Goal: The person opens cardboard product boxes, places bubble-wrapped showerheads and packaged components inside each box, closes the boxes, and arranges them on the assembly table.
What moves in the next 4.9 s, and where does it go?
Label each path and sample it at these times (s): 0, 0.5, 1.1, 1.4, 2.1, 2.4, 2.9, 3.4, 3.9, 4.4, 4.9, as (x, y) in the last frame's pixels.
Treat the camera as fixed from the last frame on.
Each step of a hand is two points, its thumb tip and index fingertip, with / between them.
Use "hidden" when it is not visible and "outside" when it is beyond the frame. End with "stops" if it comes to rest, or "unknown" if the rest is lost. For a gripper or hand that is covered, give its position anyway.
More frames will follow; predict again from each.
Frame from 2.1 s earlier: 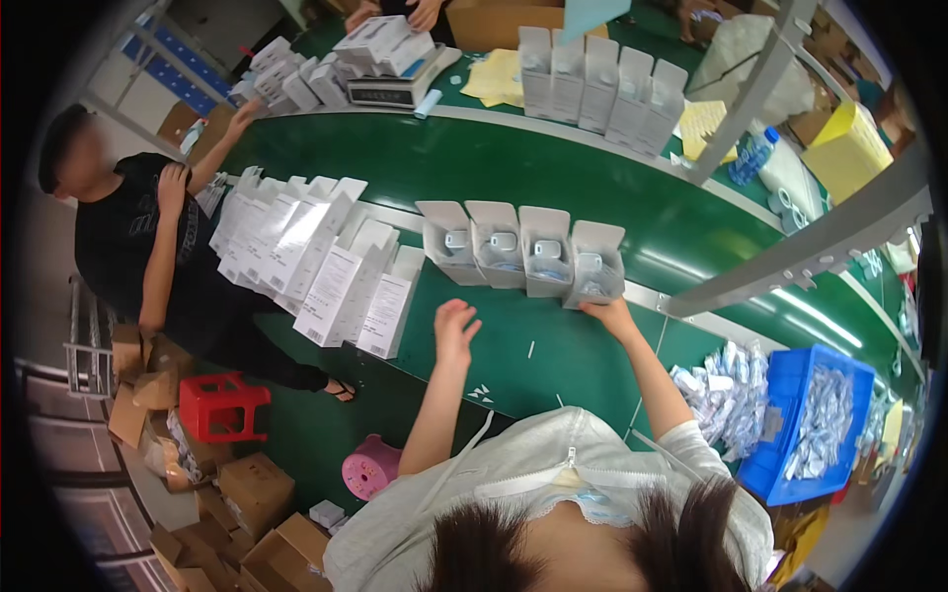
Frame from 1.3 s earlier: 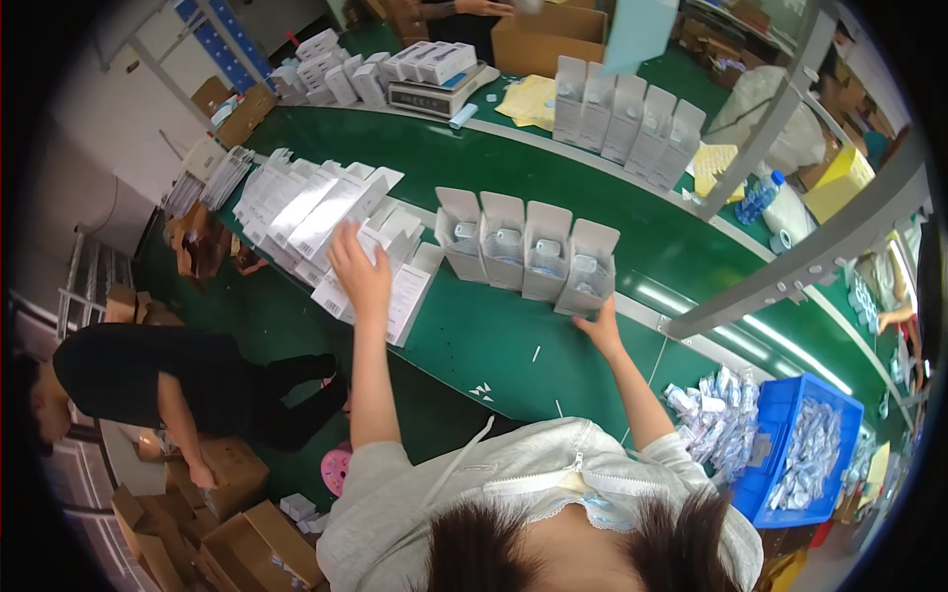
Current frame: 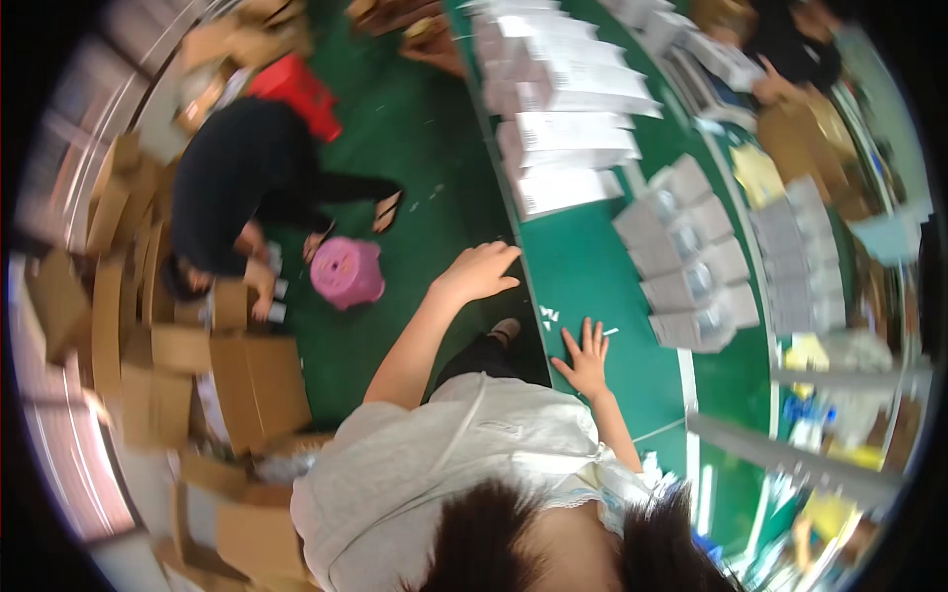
white cardboard product box: hidden hidden (731, 302) (695, 428) (682, 464) (686, 475) (692, 480) (701, 478) (692, 499) (696, 448) (702, 419)
bubble-wrapped showerhead: hidden hidden (750, 554) (750, 554) (750, 554) (735, 536) (737, 508) (766, 516) (751, 532) (740, 483) (706, 437)
left hand: (511, 280)/(515, 253) (592, 96)/(611, 56) (667, 329)/(679, 251) (629, 443)/(682, 406) (634, 446)/(675, 442) (637, 456)/(671, 455) (640, 463)/(670, 462) (656, 467)/(689, 451) (669, 496)/(699, 460) (664, 455)/(691, 421) (666, 426)/(691, 390)
right hand: (557, 358)/(569, 329) (575, 373)/(584, 355) (638, 401)/(679, 381) (634, 430)/(682, 423) (722, 531)/(740, 527) (726, 535)/(731, 547) (741, 500)/(752, 510) (765, 514)/(784, 503) (733, 510)/(743, 526) (725, 468)/(733, 492) (706, 490)/(725, 497)

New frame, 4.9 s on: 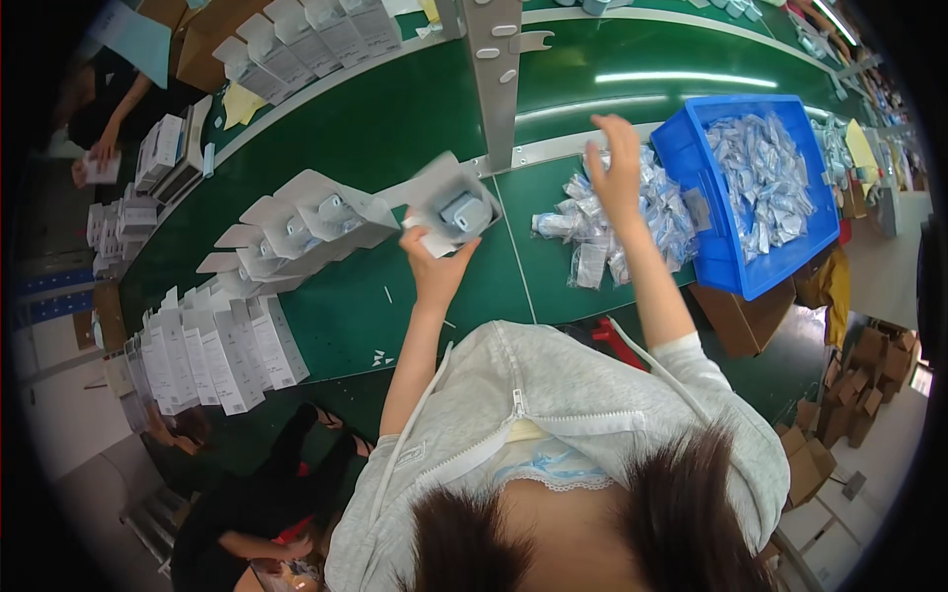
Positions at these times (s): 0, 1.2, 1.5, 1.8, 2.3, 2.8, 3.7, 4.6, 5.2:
white cardboard product box: (449, 212) (456, 216) (455, 207) (471, 204) (443, 190) (416, 198) (371, 211) stops
white cardboard product box: hidden hidden hidden hidden (235, 329) (223, 346) (399, 275) (456, 246) (452, 259)
bubble-wrapped showerhead: (464, 215) (452, 231) (452, 224) (463, 208) (438, 192) (411, 198) (369, 213) stops
small plastic component packet: hidden (451, 214) (457, 226) (477, 220) (447, 208) (420, 214) hidden hidden hidden
left hand: (473, 242)/(416, 229) (439, 219)/(425, 223) (437, 216)/(425, 220) (432, 234)/(419, 215) (247, 341)/(225, 341) (248, 347)/(214, 334) (421, 314)/(346, 300) (466, 275)/(427, 242) (433, 264)/(416, 264)
right hand: (581, 151)/(595, 118) (490, 221)/(471, 216) (497, 232)/(464, 212) (498, 245)/(484, 199) (446, 233)/(444, 190) (425, 240)/(419, 189) (424, 319)/(406, 269) (504, 272)/(477, 216) (470, 252)/(479, 238)

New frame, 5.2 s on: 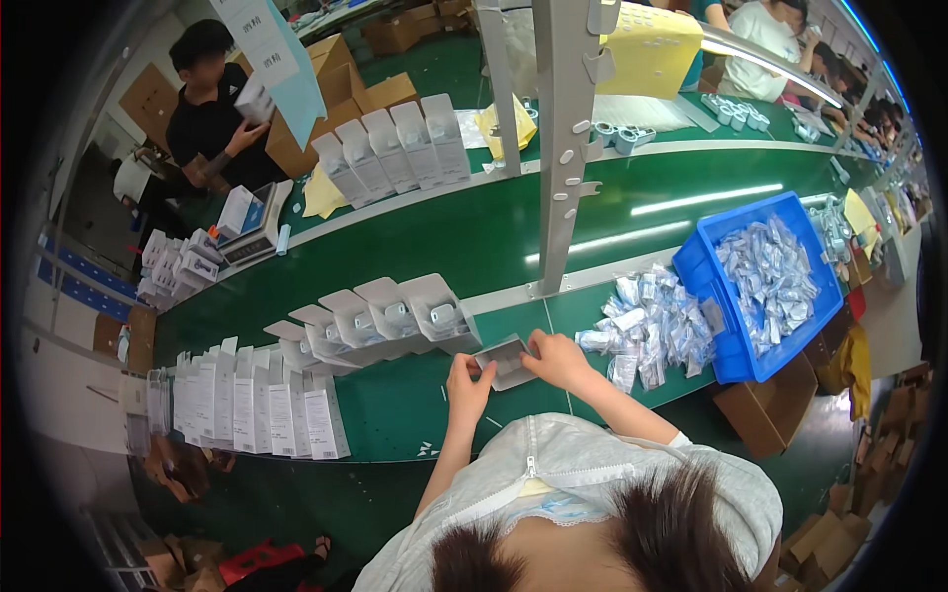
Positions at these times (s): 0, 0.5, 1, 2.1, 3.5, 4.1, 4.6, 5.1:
white cardboard product box: (507, 363) (494, 371) (500, 362) (506, 359) (488, 364) (488, 364) (490, 362) (487, 355)
left hand: (490, 366)/(475, 364) (487, 366)/(470, 380) (482, 362)/(481, 363) (485, 362)/(477, 370) (470, 353)/(464, 350) stops
right hand: (523, 356)/(530, 346) (520, 369)/(527, 366) (522, 354)/(528, 349) (522, 354)/(533, 355) (511, 358)/(513, 355) (511, 357)/(513, 354) (512, 356)/(514, 355) (513, 360)/(523, 358)

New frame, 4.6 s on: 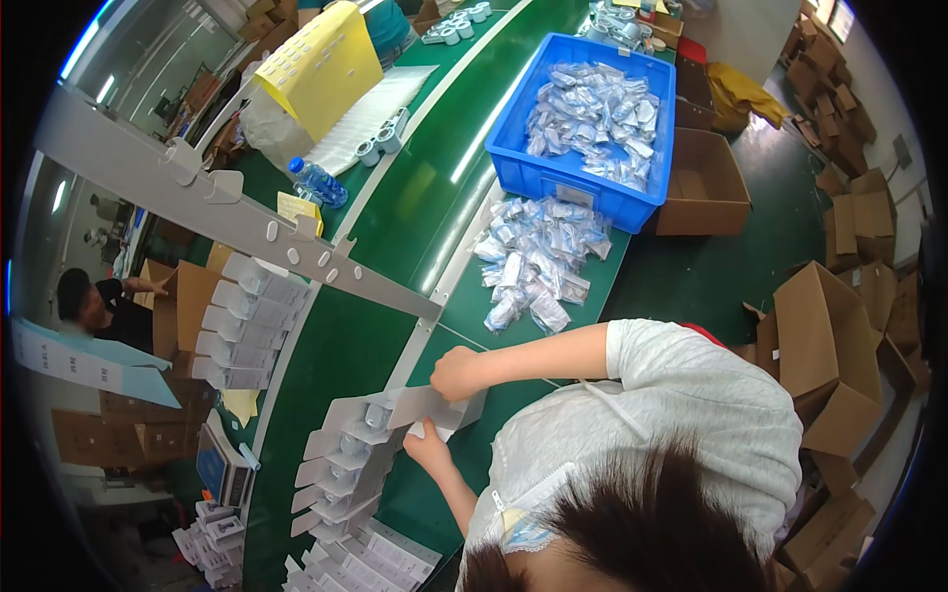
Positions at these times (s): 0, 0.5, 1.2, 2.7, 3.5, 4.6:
white cardboard product box: (446, 410) (438, 408) (449, 396) stops
left hand: (426, 416)/(423, 417) (429, 415)/(426, 420) (438, 409)/(443, 419) (432, 409)/(456, 405) (431, 407)/(446, 401) (428, 409)/(446, 405)
right hand: (454, 392)/(456, 388) (456, 394)/(464, 384) (458, 387)/(466, 376) (483, 403)/(447, 367) stops

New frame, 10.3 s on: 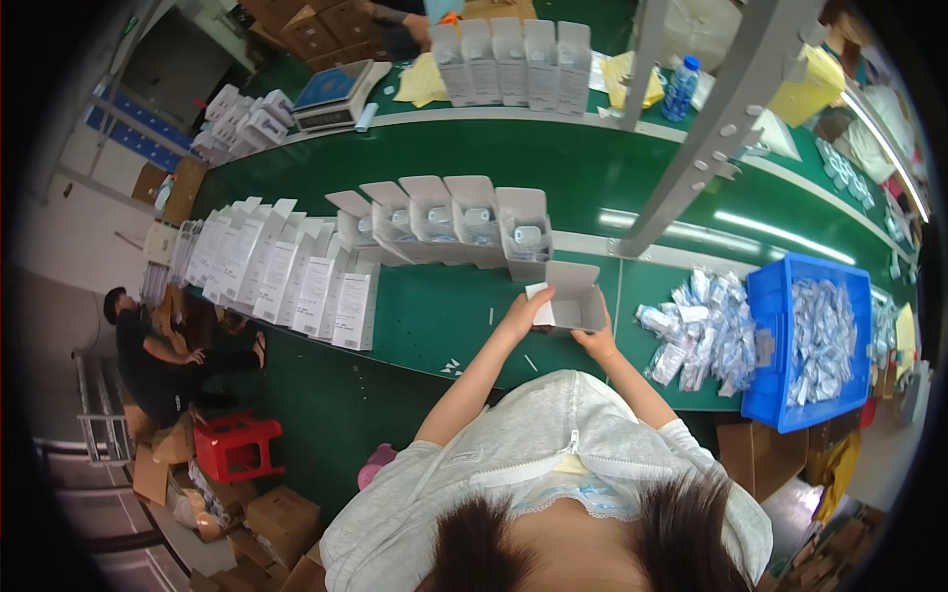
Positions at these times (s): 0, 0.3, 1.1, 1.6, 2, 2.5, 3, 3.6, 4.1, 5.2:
left hand: (549, 286)/(556, 299) (552, 287)/(559, 295) (564, 293)/(546, 272) (573, 320)/(543, 264) (554, 315)/(534, 269) (564, 311)/(552, 293) (559, 311)/(548, 295) (560, 310)/(549, 294) (558, 307)/(546, 291) (329, 318)/(183, 261)
right hand: (570, 332)/(588, 287) (572, 332)/(587, 291) (596, 316)/(608, 274) (597, 305)/(602, 279) (592, 310)/(596, 287) (604, 310)/(604, 290) stops

